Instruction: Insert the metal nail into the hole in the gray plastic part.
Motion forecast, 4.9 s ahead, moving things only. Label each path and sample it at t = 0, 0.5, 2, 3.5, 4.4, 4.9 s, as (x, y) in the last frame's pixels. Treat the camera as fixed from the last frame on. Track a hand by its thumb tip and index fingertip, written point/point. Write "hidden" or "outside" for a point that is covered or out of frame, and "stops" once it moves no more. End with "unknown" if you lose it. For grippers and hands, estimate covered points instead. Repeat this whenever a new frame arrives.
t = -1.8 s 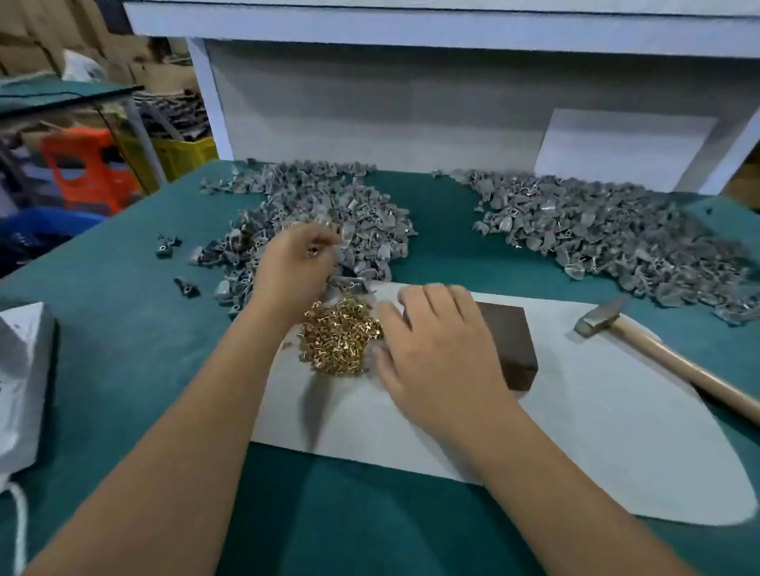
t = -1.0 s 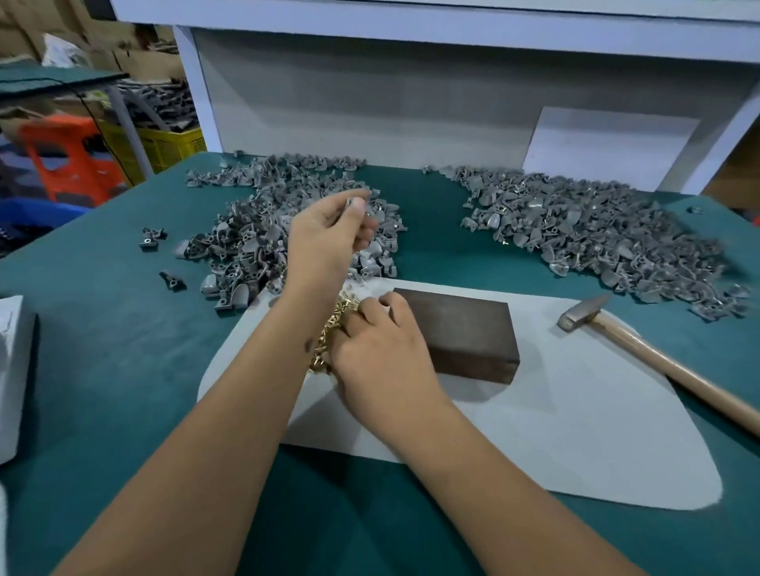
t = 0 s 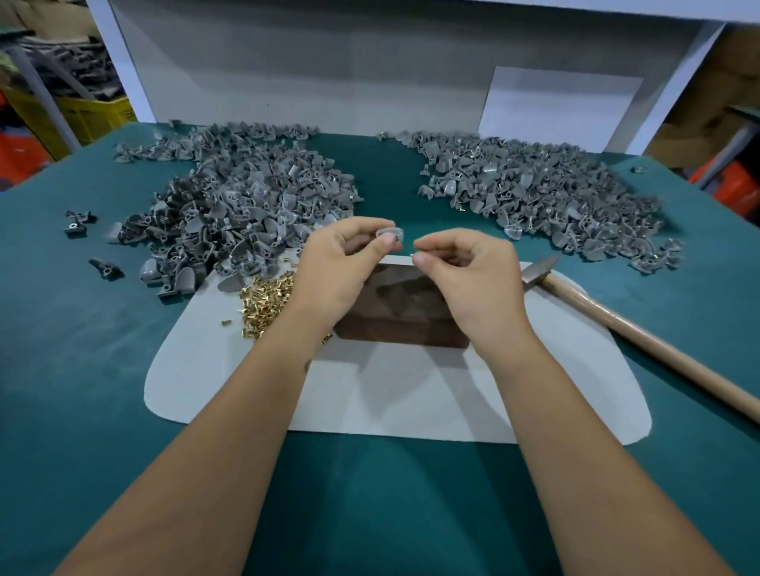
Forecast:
gray plastic part: (391, 234) (384, 236) (411, 239) (417, 242) stops
small brass nail: (413, 254) hidden (419, 244) (422, 249) (421, 240) hidden
left hand: (392, 237)/(395, 225) (387, 235)/(390, 229) (417, 257)/(408, 228) (426, 258)/(424, 243) (420, 251)/(420, 234) (421, 258)/(418, 245)
right hand: (413, 255)/(413, 243) (426, 254)/(417, 244) (423, 243)/(420, 246) (425, 240)/(420, 245) (426, 241)/(420, 245) (428, 245)/(422, 252)

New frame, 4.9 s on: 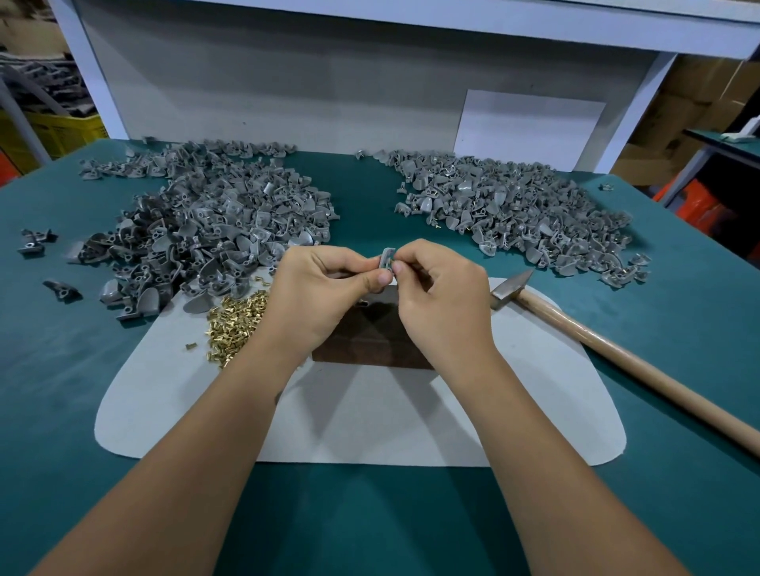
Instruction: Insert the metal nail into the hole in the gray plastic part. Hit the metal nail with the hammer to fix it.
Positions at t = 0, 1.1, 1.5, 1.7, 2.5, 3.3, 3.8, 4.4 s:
gray plastic part: (387, 259) (385, 250) (385, 253) (375, 243) (383, 254) (403, 286) (383, 271) (369, 260)
small brass nail: hidden (385, 250) (386, 244) (376, 236) (382, 244) (404, 281) (385, 264) (370, 255)
left hand: (391, 277)/(388, 264) (364, 240)/(381, 250) (369, 248)/(381, 245) (361, 242)/(375, 242) (365, 252)/(377, 249) (389, 280)/(392, 282) (372, 260)/(376, 268) (360, 253)/(362, 257)
right hand: (399, 264)/(393, 271) (390, 264)/(386, 232) (395, 254)/(392, 232) (389, 268)/(381, 258) (461, 284)/(441, 281) (631, 369)/(616, 374) (384, 456)/(369, 397) (366, 392)/(359, 357)

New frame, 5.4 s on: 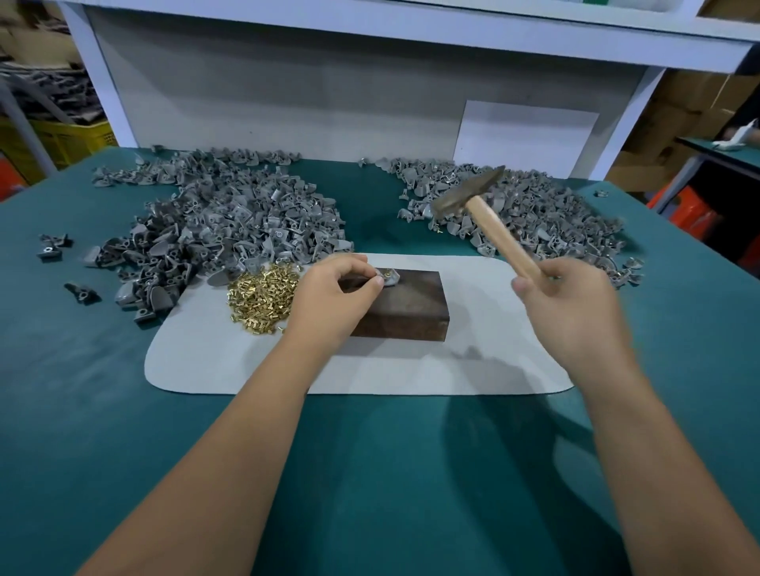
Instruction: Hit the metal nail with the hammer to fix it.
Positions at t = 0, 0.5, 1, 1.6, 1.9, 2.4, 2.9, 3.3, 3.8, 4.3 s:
wooden-handled hammer: (540, 283) (500, 314) (487, 341) (488, 306) (486, 314) (485, 305) (492, 314) (494, 309) (501, 307) (498, 281)
right hand: (517, 273)/(524, 274) (465, 277)/(462, 260) (461, 308)/(452, 291) (465, 298)/(469, 306) (466, 302)/(476, 312) (471, 295)/(476, 306) (472, 306)/(454, 264) (473, 299)/(452, 258) (479, 296)/(454, 253) (489, 273)/(473, 223)

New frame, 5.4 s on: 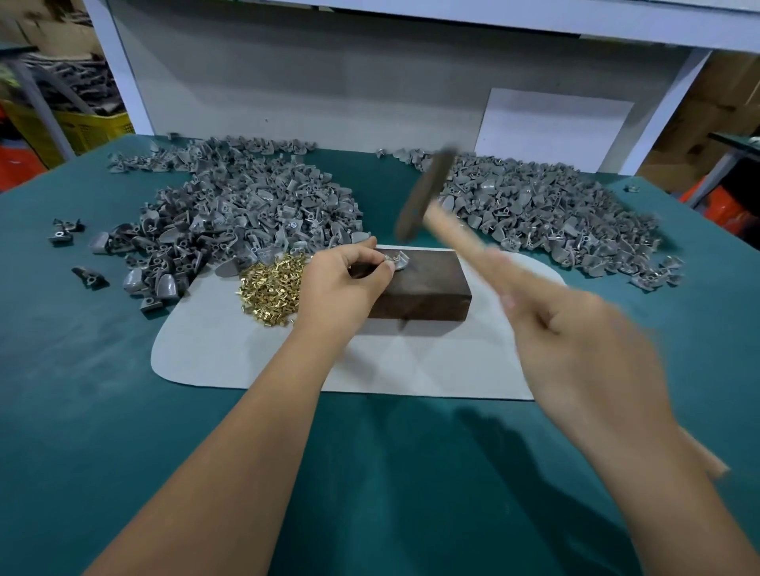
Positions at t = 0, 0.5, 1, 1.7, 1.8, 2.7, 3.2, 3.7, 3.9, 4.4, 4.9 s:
wooden-handled hammer: (540, 309) (525, 271) (515, 308) (524, 326) (529, 331) stops
gray plastic part: (399, 260) (405, 256) (413, 243) (405, 272) (406, 272) (400, 270) (399, 271) (405, 269) (404, 268) (406, 258) (418, 265)
small brass nail: (399, 257) (404, 251) (412, 236) (404, 266) (404, 266) hidden hidden (405, 265) (404, 261) (407, 250) (419, 259)
left hand: (390, 267)/(393, 265) (392, 258)/(398, 257) (397, 246)/(405, 244) (393, 271)/(397, 273) (394, 271)/(397, 274) (390, 270)/(393, 271) (391, 270)/(399, 266) (399, 269)/(404, 268) (393, 264)/(402, 267) (390, 255)/(404, 262) (404, 260)/(413, 266)
right hand: (506, 289)/(481, 239) (517, 256)/(521, 210) (502, 291)/(499, 302) (497, 293)/(523, 283) (466, 272)/(473, 251) (403, 273)/(394, 263) (403, 272)/(395, 266) (420, 267)/(399, 257) (425, 266)/(402, 248) (407, 272)/(407, 250) (417, 273)/(421, 268)

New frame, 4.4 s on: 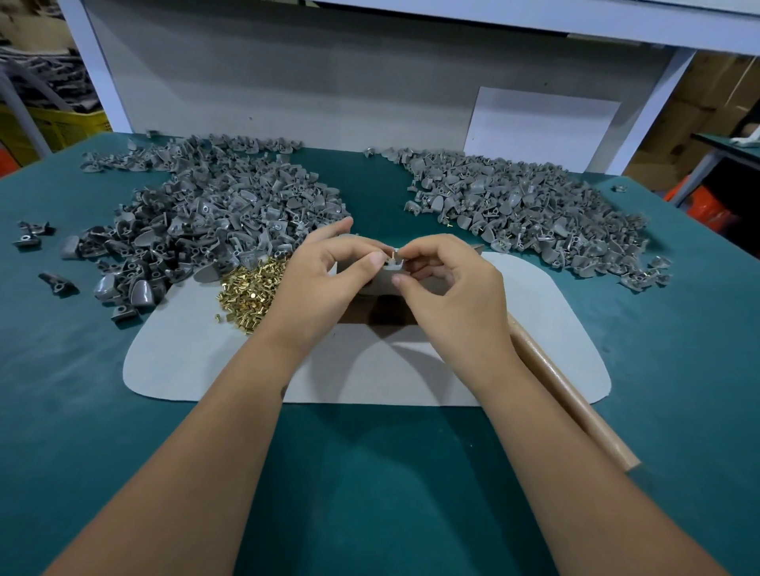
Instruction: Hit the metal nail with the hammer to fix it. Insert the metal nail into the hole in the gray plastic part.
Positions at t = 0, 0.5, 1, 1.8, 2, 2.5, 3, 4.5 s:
gray plastic part: (393, 264) (407, 272) (420, 253) (718, 366) (729, 372) outside stops
small brass nail: (393, 255) (406, 264) hidden hidden hidden outside hidden hidden
left hand: (377, 258)/(391, 266) (391, 264)/(401, 270) (407, 263)/(412, 250) (398, 279)/(415, 267) (401, 280)/(423, 273) (339, 252)/(374, 239) (320, 249)/(330, 240) (311, 233)/(312, 218)
right hand: (395, 276)/(395, 254) (406, 277)/(409, 272) (411, 264)/(413, 241) (725, 372)/(716, 364) outside (389, 257)/(396, 231) (378, 273)/(380, 254) (319, 319)/(311, 318)

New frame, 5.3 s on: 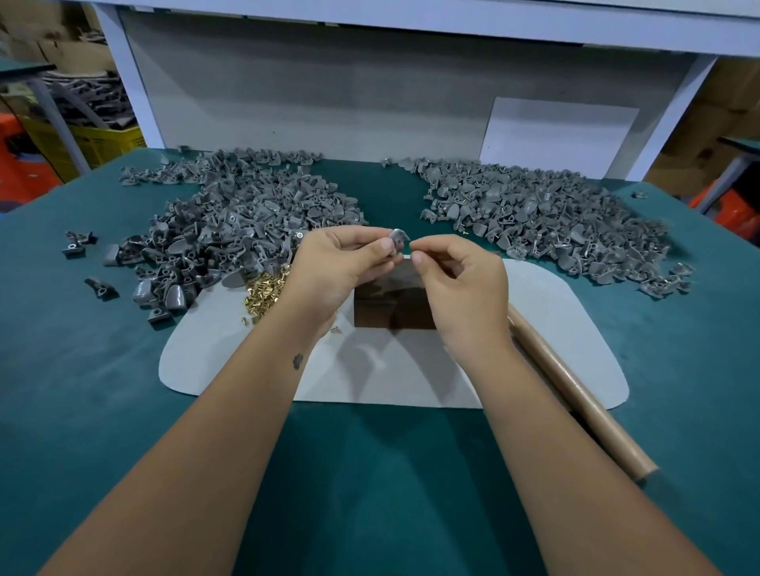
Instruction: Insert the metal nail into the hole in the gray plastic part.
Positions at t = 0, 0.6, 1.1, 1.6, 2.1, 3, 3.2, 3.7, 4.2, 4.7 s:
gray plastic part: (399, 240) (405, 247) (408, 255) (404, 250) (410, 250) (404, 246) (405, 248) (407, 247) (405, 247) (410, 251)
left hand: (390, 244)/(398, 236) (393, 251)/(403, 237) (400, 258)/(407, 236) (402, 262)/(410, 239) (401, 253)/(411, 250) (408, 262)/(409, 231) (405, 270)/(407, 232) stops
right hand: (413, 254)/(406, 242) (424, 254)/(422, 239) (422, 244)/(419, 247) (421, 252)/(415, 253) (427, 251)/(418, 248) (418, 249)/(411, 250) (420, 247)/(413, 248) (419, 248)/(416, 253) (415, 254)/(410, 252) (419, 255)/(412, 258)

